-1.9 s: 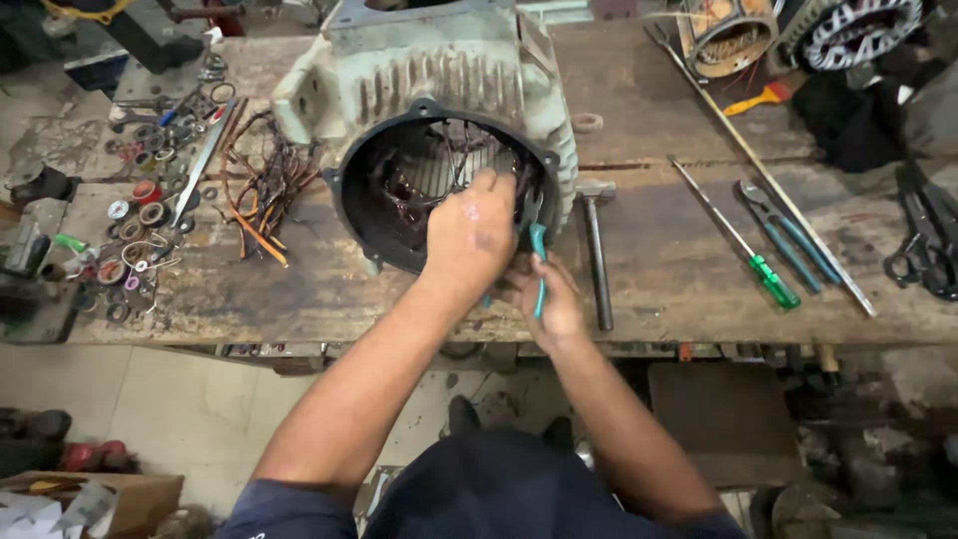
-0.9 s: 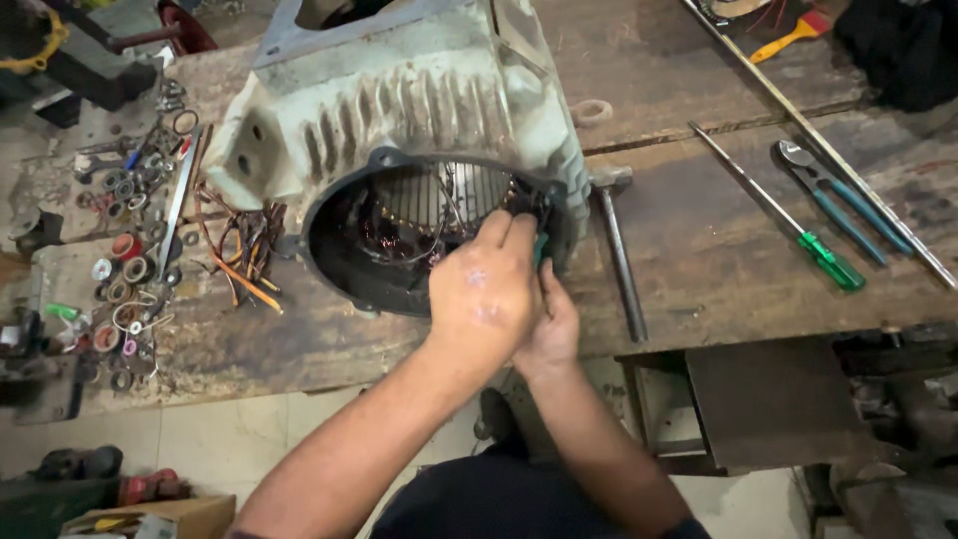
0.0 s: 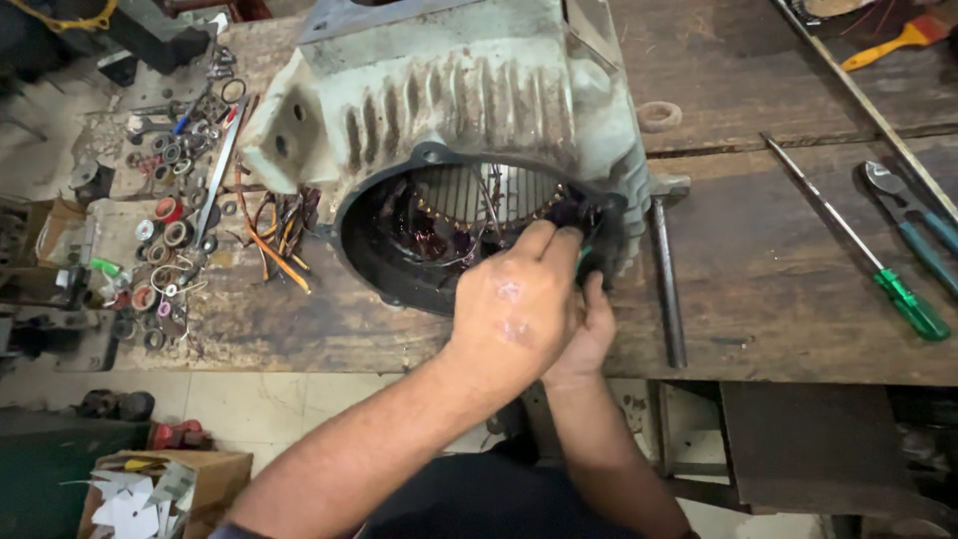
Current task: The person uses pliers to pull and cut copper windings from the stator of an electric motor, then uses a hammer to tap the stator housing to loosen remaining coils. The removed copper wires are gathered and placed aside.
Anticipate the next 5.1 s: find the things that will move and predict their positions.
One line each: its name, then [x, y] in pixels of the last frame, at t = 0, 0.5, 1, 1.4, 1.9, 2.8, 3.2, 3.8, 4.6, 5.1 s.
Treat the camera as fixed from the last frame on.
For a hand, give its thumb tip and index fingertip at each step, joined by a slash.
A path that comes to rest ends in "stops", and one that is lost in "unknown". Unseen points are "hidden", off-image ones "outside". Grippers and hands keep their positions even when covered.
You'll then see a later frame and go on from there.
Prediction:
teal-handled cutting pliers: [584, 252] [571, 233] [598, 374] [640, 390] [559, 267] [497, 246] [519, 281] [516, 208] [503, 192] [495, 185]
dark sleeved wire strand: hidden hidden [366, 249] [431, 246] [501, 232] [414, 278] [411, 265] [435, 243] [428, 271] [485, 290]
left hand: [569, 282]/[572, 242] [563, 292]/[561, 268] [408, 321]/[373, 315] [440, 276]/[441, 244] [494, 236]/[521, 241] [395, 245]/[439, 231] [380, 226]/[429, 210] [398, 213]/[443, 188] [422, 277]/[458, 269] [477, 259]/[507, 255]
right hand: [598, 272]/[543, 248] [571, 302]/[534, 287] [585, 404]/[575, 382] [629, 410]/[633, 373] [602, 298]/[573, 287] [528, 235]/[478, 257] [538, 290]/[495, 258] [530, 193]/[481, 205] [523, 135]/[503, 193] [506, 149]/[498, 190]

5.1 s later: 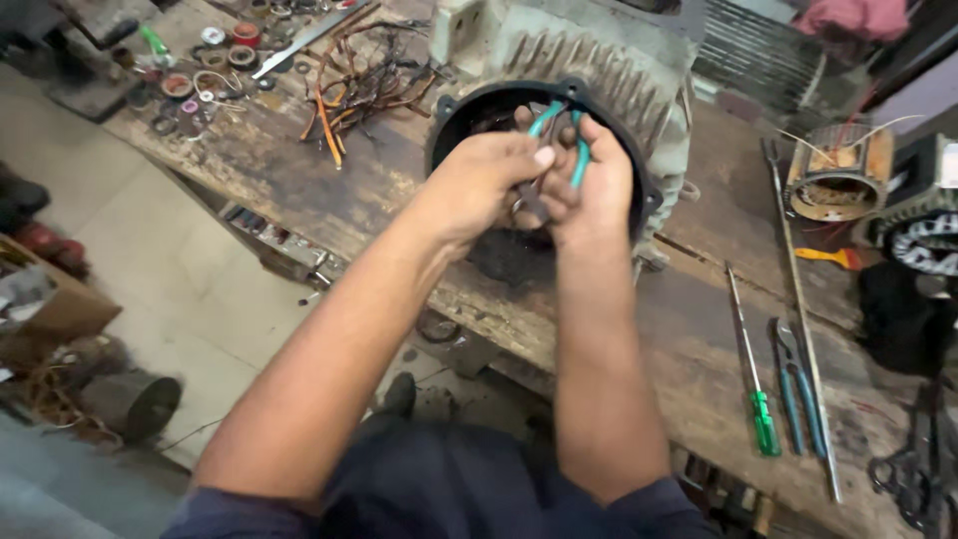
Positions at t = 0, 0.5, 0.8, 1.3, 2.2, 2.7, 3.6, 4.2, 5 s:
teal-handled cutting pliers: [564, 132] [544, 132] [492, 260] [461, 291] [484, 322] [514, 316] [569, 169] [584, 157] [576, 159]
dark sleeved wire strand: [533, 180] [506, 173] [398, 207] [311, 163] hidden hidden hidden hidden hidden
dark sleeved wire strand: hidden hidden hidden hidden hidden [525, 155] [556, 88] [554, 93] [547, 115]
left hand: [545, 153]/[560, 166] [507, 178]/[518, 194] [370, 279]/[383, 275] [289, 192]/[295, 177] [365, 149]/[373, 136] [528, 170]/[526, 147] [552, 97]/[543, 93] [554, 97]/[542, 95] [546, 131]/[545, 124]
right hand: [584, 113]/[566, 133] [577, 147]/[539, 163] [497, 266]/[473, 253] [461, 312]/[457, 301] [471, 331]/[478, 332] [507, 339]/[505, 336] [587, 191]/[571, 173] [603, 173]/[568, 156] [604, 149]/[584, 130]

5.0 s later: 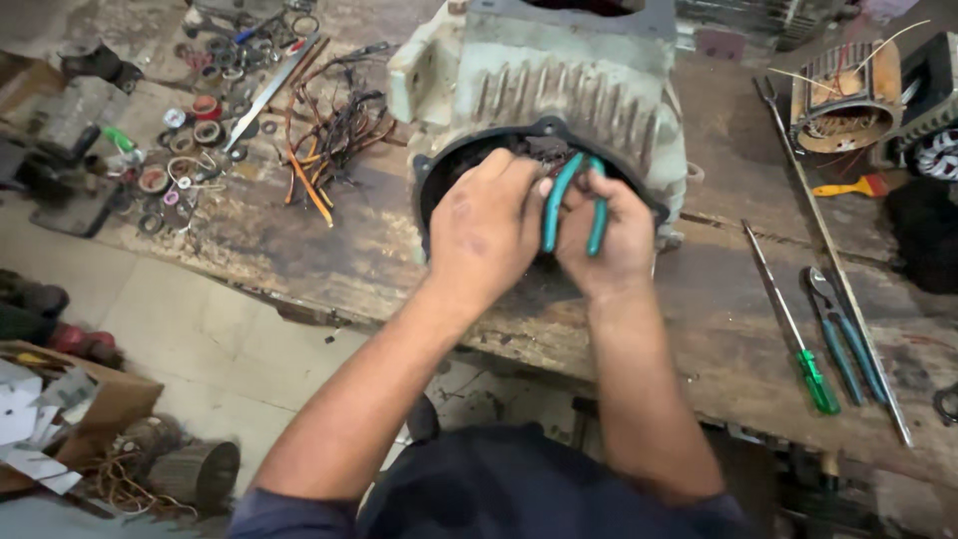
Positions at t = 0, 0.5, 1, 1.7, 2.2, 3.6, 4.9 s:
teal-handled cutting pliers: [578, 187] [580, 185] [526, 287] [486, 307] [433, 239] [416, 208] [522, 364]
dark sleeved wire strand: [542, 168] [541, 191] [405, 215] [383, 210] [352, 167] [343, 190] [252, 225]
left hand: [544, 184]/[541, 177] [541, 202]/[531, 196] [390, 259]/[393, 239] [399, 250]/[398, 239] [372, 170]/[387, 178] [356, 234]/[362, 225] [241, 167]/[244, 159]
right hand: [604, 171]/[579, 157] [596, 189]/[551, 204] [509, 304]/[490, 295] [503, 327]/[495, 313] [442, 268]/[443, 249] [414, 222]/[428, 218] [516, 395]/[524, 381]

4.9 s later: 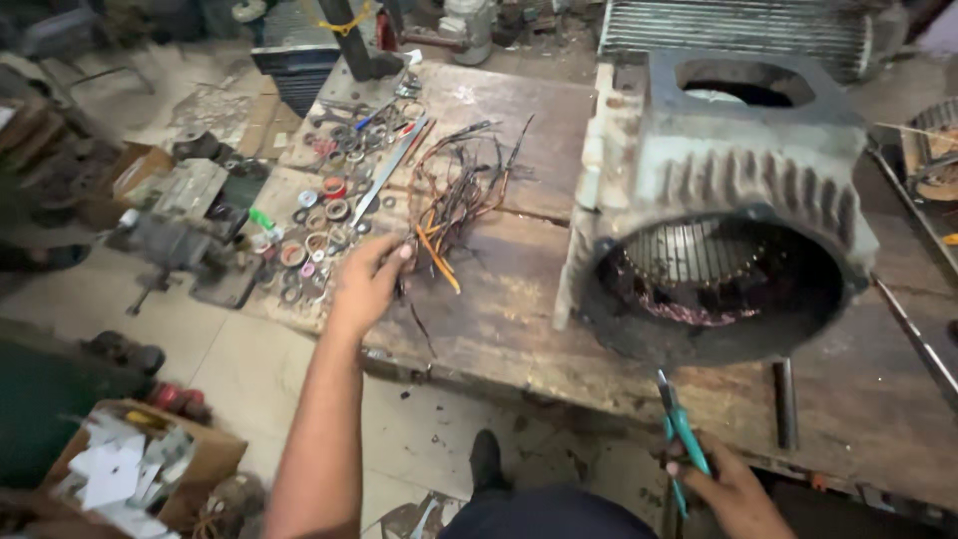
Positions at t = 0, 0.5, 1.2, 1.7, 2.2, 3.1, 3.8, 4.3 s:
teal-handled cutting pliers: [678, 433] [673, 457] [874, 402] [938, 407] [938, 407] hidden hidden hidden
bundle of scrap copper wires: [457, 195] [457, 195] [457, 195] [457, 195] [457, 195] [457, 195] [476, 211] [473, 227]
dark sleeved wire strand: [410, 299] [440, 175] hidden hidden hidden hidden hidden hidden
left hand: [406, 248]/[403, 240] [456, 177]/[444, 158] [477, 387]/[476, 364] [500, 411]/[563, 368] [495, 483]/[559, 408] [452, 179]/[404, 160] [465, 197]/[467, 182] [468, 221]/[467, 194]
right hand: [661, 465]/[664, 449] [675, 497]/[682, 481] [844, 431]/[879, 423] [654, 516]/[639, 430] [580, 529]/[540, 465] [492, 285]/[517, 250] [455, 184]/[468, 188] [454, 211]/[462, 212]

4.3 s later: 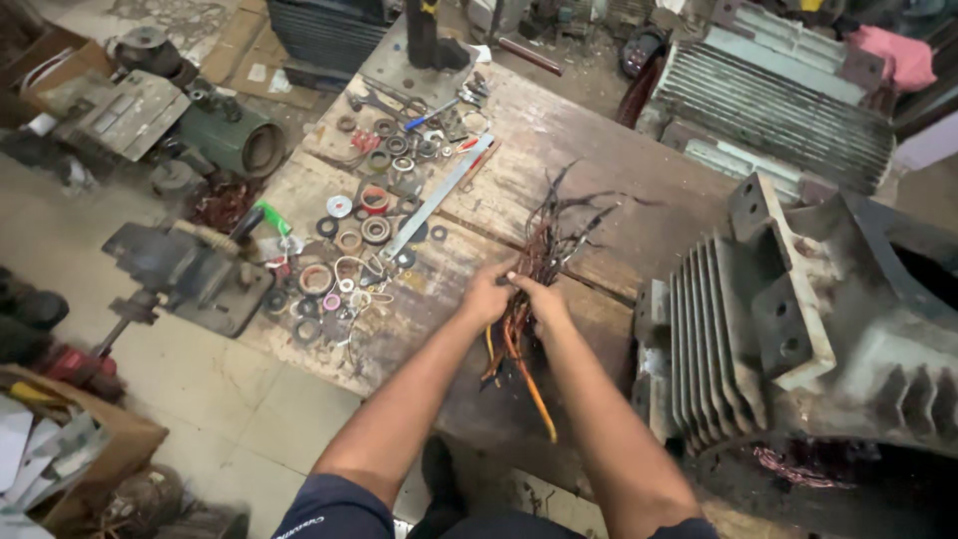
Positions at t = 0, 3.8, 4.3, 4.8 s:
bundle of scrap copper wires: [528, 292] outside outside hidden
right hand: [510, 268]/[514, 267] outside [211, 491]/[203, 478] outside/[462, 462]

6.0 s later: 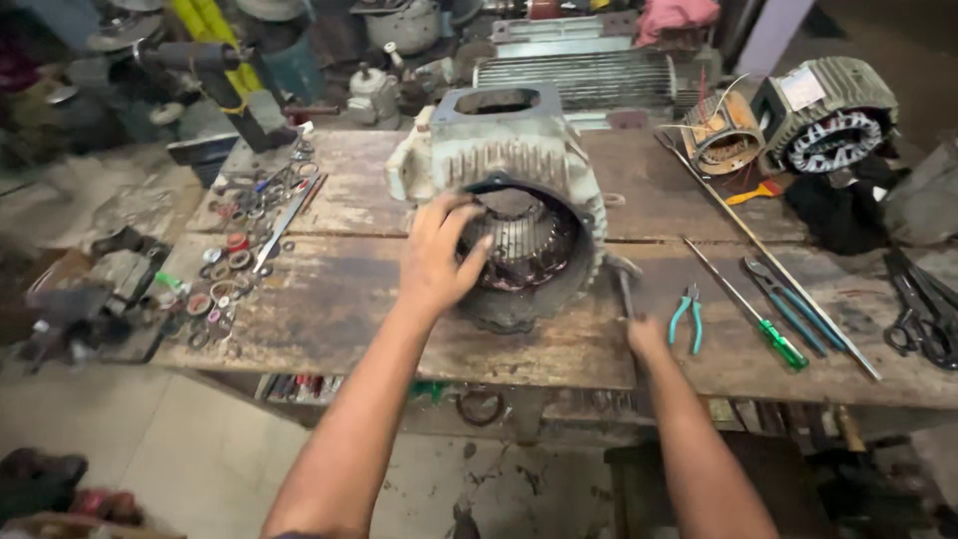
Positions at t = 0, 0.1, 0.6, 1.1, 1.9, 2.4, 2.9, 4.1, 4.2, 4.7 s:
metal hammer: [629, 307] [636, 336] [552, 362] [536, 303] [527, 319] [539, 318] [661, 305] [669, 296] [625, 334] [541, 311]
left hand: [486, 244]/[476, 213] [494, 207]/[480, 164] [520, 201]/[505, 146] [524, 202]/[506, 147] [525, 204]/[507, 149] [526, 206]/[506, 150] [525, 205]/[507, 149] [528, 203]/[510, 148] [529, 203]/[512, 150] [524, 176]/[511, 146]
right hand: [610, 318]/[627, 320] [614, 343]/[627, 345] [553, 362]/[551, 364] [527, 291]/[528, 307] [534, 305]/[527, 326] [542, 322]/[541, 341] [625, 321]/[607, 330] [613, 316]/[631, 312] [582, 318]/[616, 309] [561, 326]/[585, 326]

